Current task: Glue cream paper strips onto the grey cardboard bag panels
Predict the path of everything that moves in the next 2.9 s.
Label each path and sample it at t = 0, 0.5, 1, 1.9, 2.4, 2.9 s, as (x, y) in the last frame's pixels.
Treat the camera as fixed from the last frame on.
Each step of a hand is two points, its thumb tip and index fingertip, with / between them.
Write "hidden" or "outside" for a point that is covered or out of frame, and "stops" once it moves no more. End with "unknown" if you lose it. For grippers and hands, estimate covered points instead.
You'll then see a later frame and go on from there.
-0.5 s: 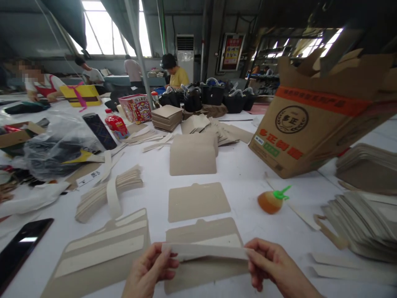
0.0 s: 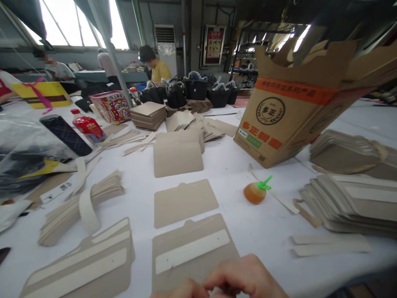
narrow cream paper strip: (194, 252) (192, 251) (190, 236) (185, 239) (182, 240) (190, 236)

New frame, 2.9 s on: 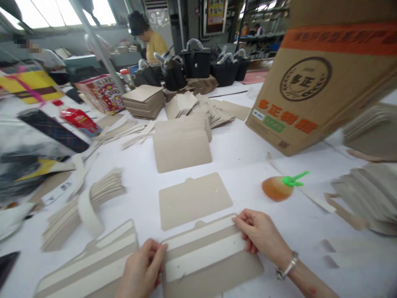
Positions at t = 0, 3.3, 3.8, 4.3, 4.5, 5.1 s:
narrow cream paper strip: hidden (352, 219) (268, 223) (193, 227) (188, 198) (188, 186)
right hand: (232, 218)/(239, 229) (390, 259)/(370, 243) unknown

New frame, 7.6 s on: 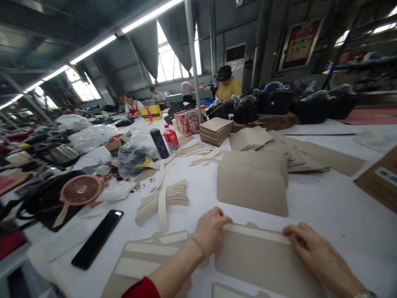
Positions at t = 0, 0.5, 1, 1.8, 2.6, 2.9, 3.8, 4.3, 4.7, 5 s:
wide cream paper strip: (162, 207) (162, 207) (162, 205) (261, 283) (254, 250) stops
left hand: (222, 226)/(231, 223) (216, 222)/(224, 213) (164, 210)/(158, 214) (228, 266)/(217, 277) (229, 238)/(217, 249) (229, 239)/(217, 249) (221, 238)/(219, 245) stops

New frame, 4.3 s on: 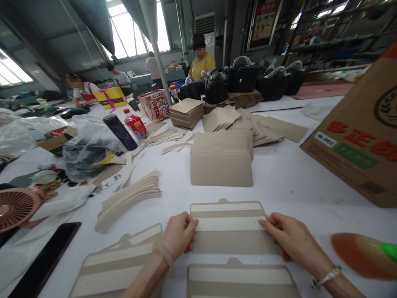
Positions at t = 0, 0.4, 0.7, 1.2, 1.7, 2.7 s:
left hand: (195, 220)/(194, 229) (195, 220)/(194, 228) (195, 219)/(193, 229) (198, 220)/(193, 233) (198, 219)/(193, 232) (201, 234)/(222, 226)
right hand: (262, 219)/(272, 236) (262, 219)/(271, 234) (262, 218)/(270, 234) (266, 221)/(270, 232) (267, 221)/(268, 231) (253, 233)/(240, 227)

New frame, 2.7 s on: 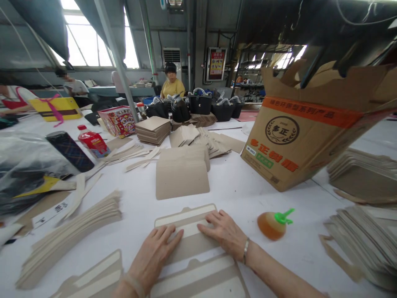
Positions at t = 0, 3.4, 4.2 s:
fanned stack of grey cardboard panels: (182, 172) (179, 173) (184, 195)
left hand: (165, 247)/(184, 233) (109, 245)/(115, 221) (168, 230)/(156, 207)
right hand: (208, 231)/(198, 229) (187, 188)/(187, 175) (182, 216)/(181, 197)

